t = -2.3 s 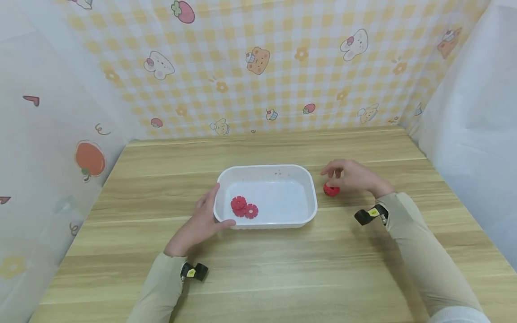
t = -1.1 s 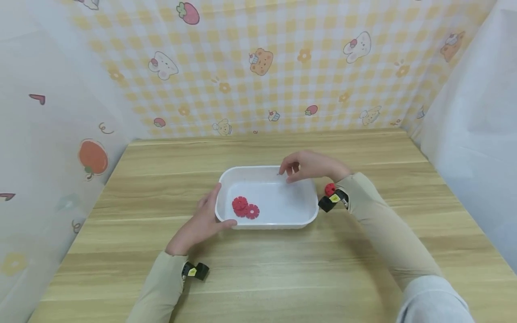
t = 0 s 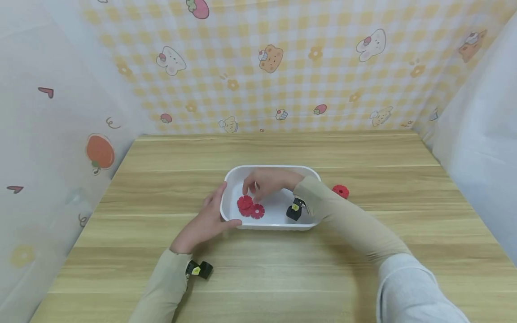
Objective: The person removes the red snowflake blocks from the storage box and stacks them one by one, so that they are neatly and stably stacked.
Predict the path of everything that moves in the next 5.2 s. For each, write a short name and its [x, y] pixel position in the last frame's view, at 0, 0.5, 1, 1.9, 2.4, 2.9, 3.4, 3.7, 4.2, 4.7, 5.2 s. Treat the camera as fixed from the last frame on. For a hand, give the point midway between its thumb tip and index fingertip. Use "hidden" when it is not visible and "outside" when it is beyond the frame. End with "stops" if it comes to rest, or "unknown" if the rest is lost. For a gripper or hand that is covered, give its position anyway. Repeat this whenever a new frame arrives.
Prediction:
red snowflake block: [245, 203] [245, 203] [245, 203] [247, 198] [252, 193] [260, 189] [269, 185] [276, 185] [292, 183] [308, 178] [323, 178]
right hand: [245, 199] [241, 203] [241, 205] [243, 200] [248, 196] [257, 192] [265, 189] [272, 188] [288, 184] [305, 180] [321, 179]

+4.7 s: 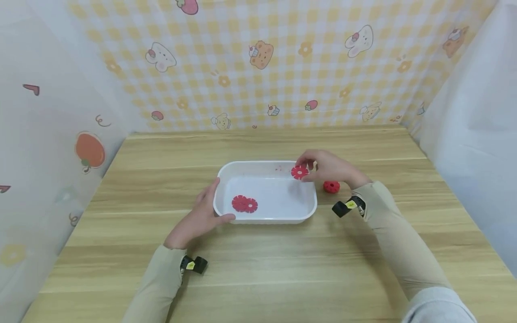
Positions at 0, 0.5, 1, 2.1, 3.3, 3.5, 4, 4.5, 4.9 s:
red snowflake block: [300, 172] [315, 172] [326, 177] [332, 184] stops
right hand: [296, 174] [312, 174] [323, 179] [331, 185] [331, 179] [327, 177] [314, 174] [302, 174] [295, 175]

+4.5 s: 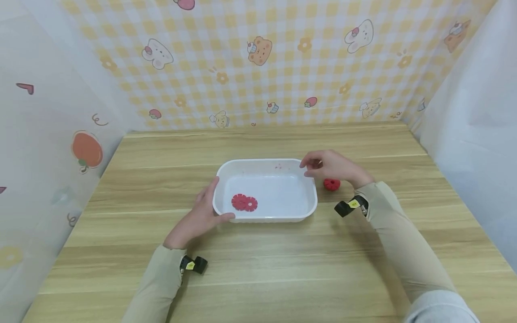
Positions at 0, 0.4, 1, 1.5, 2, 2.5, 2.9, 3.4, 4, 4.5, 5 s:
right hand: [302, 172] [295, 173] [276, 174] [258, 181] [249, 196] [245, 205] [245, 206] [244, 207] [242, 202] stops

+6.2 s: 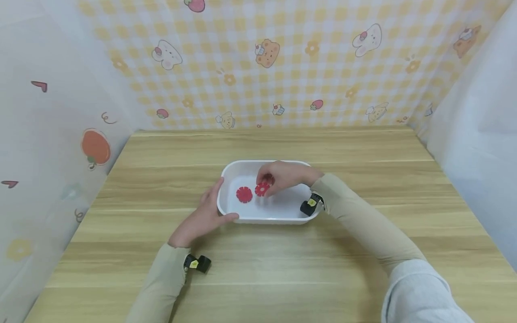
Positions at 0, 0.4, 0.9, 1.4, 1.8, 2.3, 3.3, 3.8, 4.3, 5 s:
red snowflake block: [263, 188] [272, 184] [287, 181] [306, 178] [320, 175] [333, 176] [337, 183] stops
right hand: [258, 192] [267, 187] [283, 184] [301, 180] [315, 177] [330, 178] [335, 186] [334, 187] [335, 183] [331, 177]

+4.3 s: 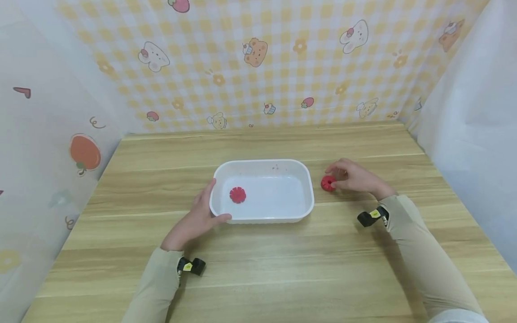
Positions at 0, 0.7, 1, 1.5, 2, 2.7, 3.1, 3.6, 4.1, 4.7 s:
right hand: [328, 180] [323, 175] [320, 174] [315, 172] [303, 167] [285, 166] [271, 170] [254, 176] [240, 183] [233, 196]

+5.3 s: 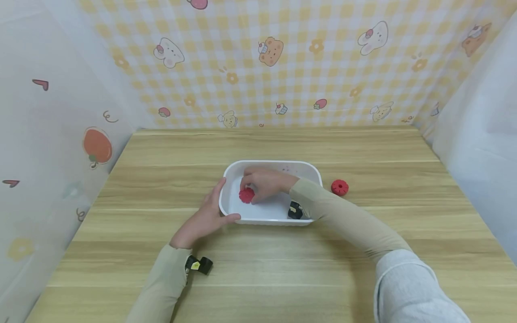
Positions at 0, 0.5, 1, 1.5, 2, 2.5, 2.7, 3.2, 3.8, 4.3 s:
red snowflake block: [246, 194] [247, 193] [251, 191] [256, 184] [262, 181] [274, 178] [280, 177] [295, 176] [319, 174] [334, 179]
right hand: [242, 198] [244, 195] [249, 192] [251, 188] [257, 184] [269, 181] [275, 180] [290, 178] [315, 176] [332, 181]

